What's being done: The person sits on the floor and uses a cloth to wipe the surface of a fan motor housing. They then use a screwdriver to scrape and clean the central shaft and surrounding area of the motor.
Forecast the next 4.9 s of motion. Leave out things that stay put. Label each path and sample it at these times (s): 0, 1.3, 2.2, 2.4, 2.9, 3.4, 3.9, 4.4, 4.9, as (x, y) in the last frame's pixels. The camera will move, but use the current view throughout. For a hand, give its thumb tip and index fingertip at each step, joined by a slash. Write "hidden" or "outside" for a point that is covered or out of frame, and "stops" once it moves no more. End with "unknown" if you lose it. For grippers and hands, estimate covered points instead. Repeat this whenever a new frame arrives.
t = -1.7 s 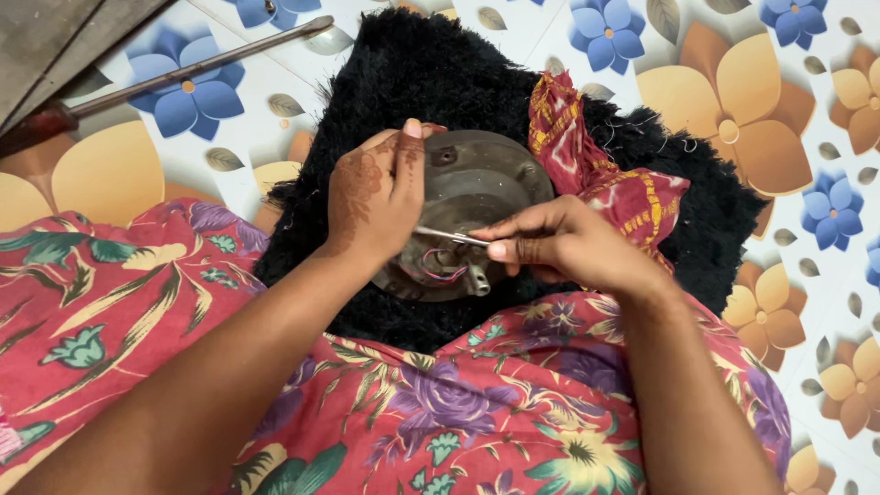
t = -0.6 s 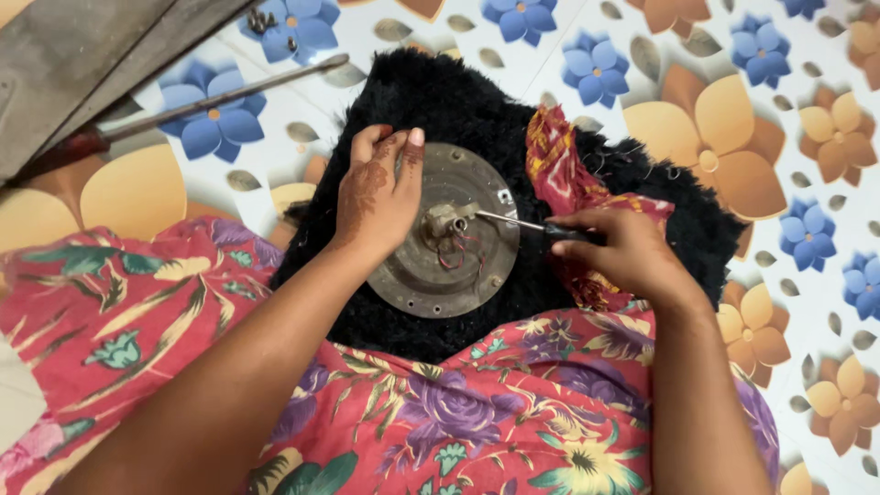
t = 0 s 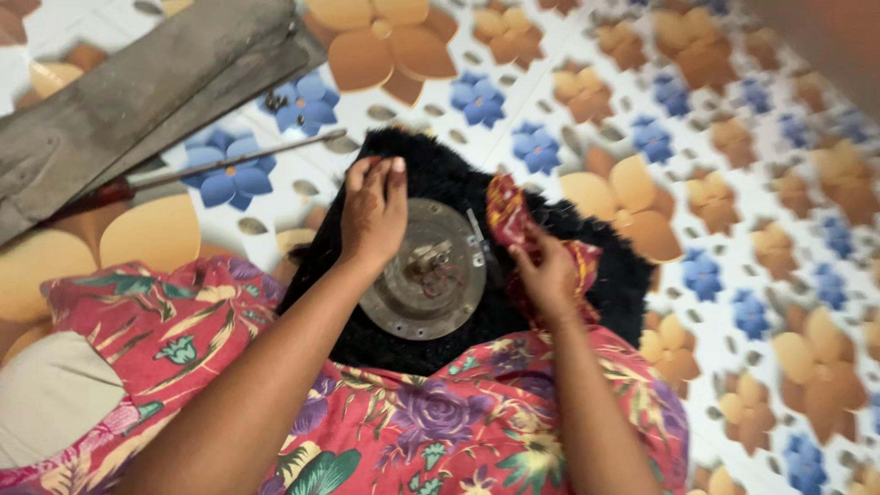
round metal fan motor housing: (422, 268) (417, 268) (427, 251) (424, 247) (458, 250) (487, 273) (493, 309) (510, 298) (455, 288)
red and yellow patterned cloth: (536, 247) (526, 275) (542, 216) (594, 210) (555, 225) (581, 249) (613, 282) (564, 290) (566, 263)
left hand: (399, 167)/(396, 164) (512, 317)/(504, 312) (394, 200)/(354, 241) (379, 193)/(360, 241) (412, 189)/(428, 210) (485, 207)/(490, 217) (505, 224)/(495, 252) (509, 230)/(510, 235) (429, 211)/(445, 217)
right hand: (511, 250)/(529, 225) (511, 319)/(515, 309) (612, 164)/(607, 150) (703, 163)/(711, 155) (568, 205)/(564, 176) (550, 246)/(544, 230) (528, 278)/(538, 257) (561, 250)/(568, 238) (462, 263)/(472, 222)

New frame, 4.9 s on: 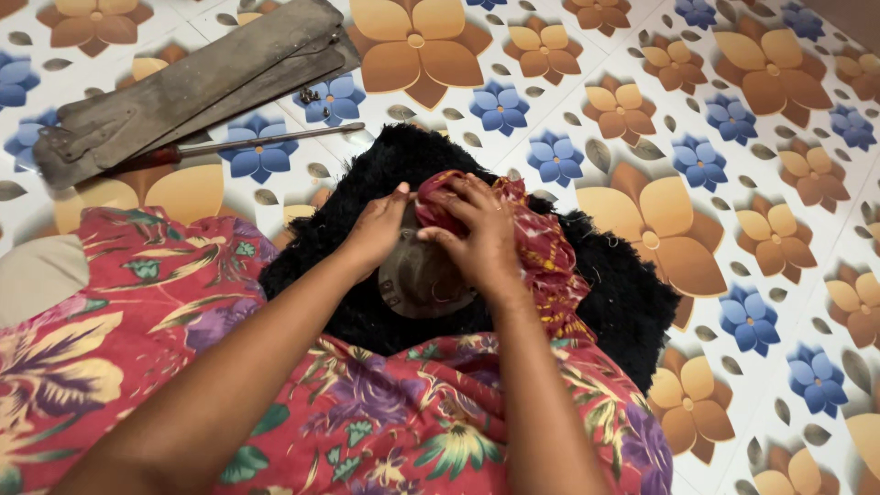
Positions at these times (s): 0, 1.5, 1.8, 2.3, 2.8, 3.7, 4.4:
round metal fan motor housing: (426, 268) (424, 243) (429, 239) (431, 240) (428, 244) stops
red and yellow patterned cloth: (529, 247) (492, 199) (490, 204) (490, 204) (505, 214) (487, 191) (491, 194)
right hand: (426, 237)/(439, 196) (416, 211)/(415, 188) (399, 236)/(397, 203) (410, 222)/(401, 196) (445, 227)/(438, 192) (412, 188)/(423, 179) (418, 180)/(430, 179)

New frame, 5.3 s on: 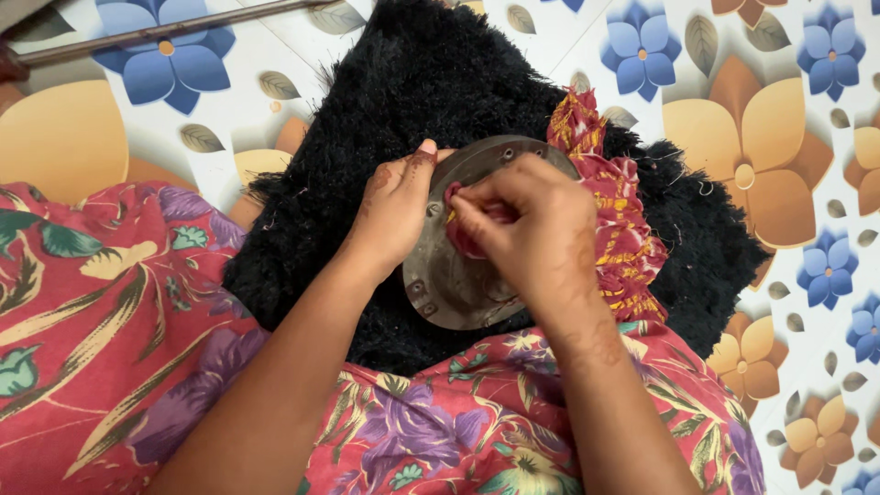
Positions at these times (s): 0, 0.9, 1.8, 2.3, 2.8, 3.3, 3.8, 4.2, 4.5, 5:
round metal fan motor housing: (478, 237) (478, 219) (483, 226) (479, 239) (479, 239) (479, 239) (479, 239) (491, 232) (491, 231) (484, 219)
red and yellow patterned cloth: (615, 220) (593, 221) (594, 225) (594, 229) (644, 323) (763, 420) (731, 372) (629, 257) (614, 242) (624, 159)
left hand: (430, 142)/(467, 158) (420, 140)/(458, 153) (410, 134)/(449, 151) (511, 165)/(495, 133) (604, 253)/(595, 228) (831, 376)/(831, 353) (518, 266)/(531, 243) (468, 226)/(477, 197) (476, 173)/(453, 135) (426, 128)/(411, 141)
right hand: (463, 210)/(477, 200) (432, 243)/(440, 237) (622, 163)/(608, 165) (609, 184)/(594, 166) (599, 343)/(603, 309) outside/(865, 387) outside (648, 200)/(645, 173) (633, 180)/(629, 158) (547, 229)/(530, 189)

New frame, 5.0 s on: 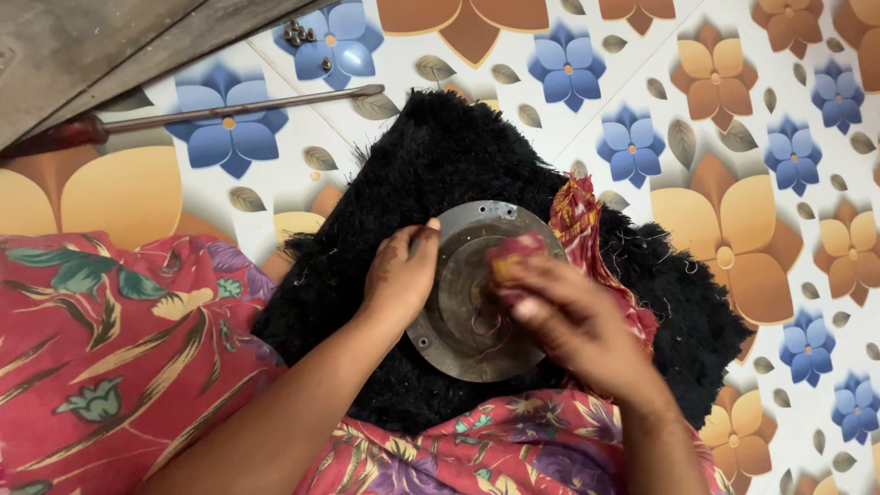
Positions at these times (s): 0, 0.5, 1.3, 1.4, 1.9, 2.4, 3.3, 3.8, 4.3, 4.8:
round metal fan motor housing: (481, 290) (482, 288) (485, 291) (479, 290) (497, 293) (488, 282) (497, 282) (505, 286) stops
red and yellow patterned cloth: (584, 261) (561, 253) (572, 273) (575, 280) (570, 279) (608, 287) (625, 300) (633, 322) (626, 367) (620, 380)
left hand: (434, 222)/(422, 227) (422, 217)/(432, 239) (436, 227)/(416, 224) (433, 228)/(412, 224) (504, 260)/(488, 220) (526, 315)/(512, 278) (504, 288)/(506, 270) (520, 298)/(516, 275) (446, 218)/(437, 225) (448, 225)/(442, 227)
right hand: (526, 312)/(512, 279) (517, 305)/(534, 282) (506, 326)/(474, 285) (508, 317)/(482, 282) (543, 308)/(535, 295) (662, 239)/(658, 226) (670, 267)/(673, 246) (545, 326)/(555, 308) (484, 351)/(501, 333) (510, 393)/(505, 365)

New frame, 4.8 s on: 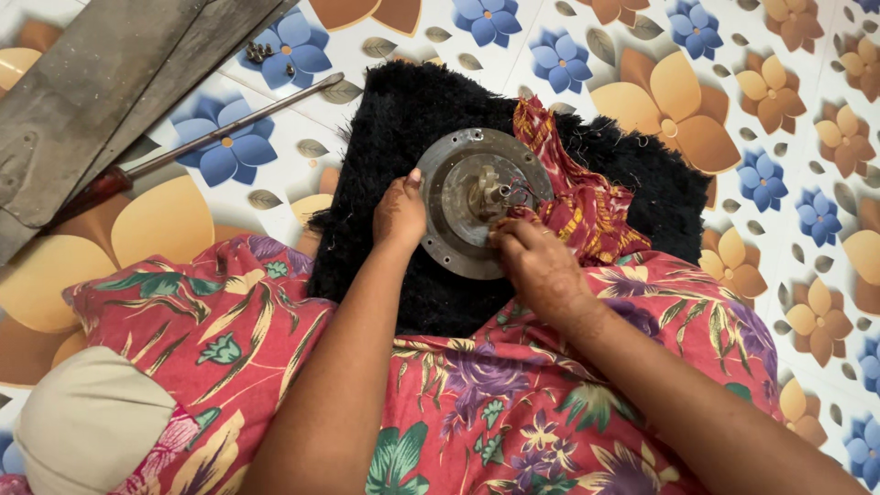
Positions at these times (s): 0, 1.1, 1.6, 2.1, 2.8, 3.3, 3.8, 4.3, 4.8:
round metal fan motor housing: (483, 203) (479, 190) (480, 186) (476, 190) (493, 161) (510, 204) (510, 204) (510, 204) (486, 175)
red and yellow patterned cloth: (577, 203) (565, 173) (572, 182) (562, 157) stops
small black-handled screwdriver: hidden hidden hidden hidden hidden (614, 94) (547, 43) (562, 83) (576, 102)
left hand: (415, 168)/(413, 178) (459, 225)/(393, 158) (455, 221)/(396, 156) (451, 222)/(395, 156) (443, 186)/(403, 117) (439, 138)/(387, 28) (509, 146)/(523, 30) (494, 111)/(495, 109) (440, 136)/(398, 124)
right hand: (508, 258)/(495, 237) (572, 209)/(569, 192) (595, 193)/(598, 176) (547, 194)/(535, 165) (554, 152)/(554, 149) (637, 92)/(643, 80) (590, 35)/(571, 29) (626, 57)/(596, 62) (618, 36)/(605, 61)

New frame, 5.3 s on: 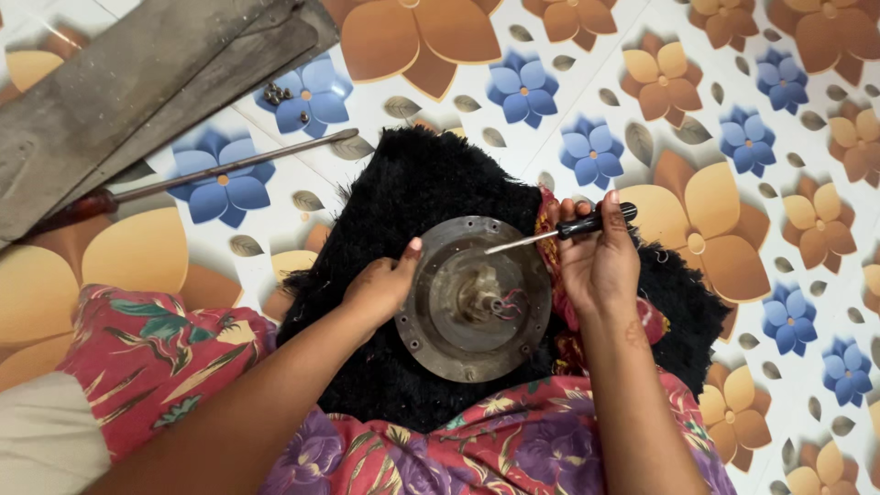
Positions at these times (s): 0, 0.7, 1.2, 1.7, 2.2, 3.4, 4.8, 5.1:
round metal fan motor housing: (472, 298) (476, 289) (440, 280) (448, 286) (450, 281) stops
small black-handled screwdriver: (561, 230) (564, 261) (568, 264) (571, 258) (554, 255) (568, 253) (566, 261) (556, 264)
left hand: (417, 240)/(404, 280) (474, 265)/(436, 241) (423, 219)/(383, 214) (437, 225)/(407, 227) (444, 220)/(418, 232) stops
right hand: (620, 197)/(596, 211) (642, 200)/(622, 233) (654, 227)/(640, 245) (659, 219)/(650, 256) (639, 223)/(628, 259) (653, 222)/(631, 253) (663, 195)/(640, 242) (651, 204)/(618, 247)

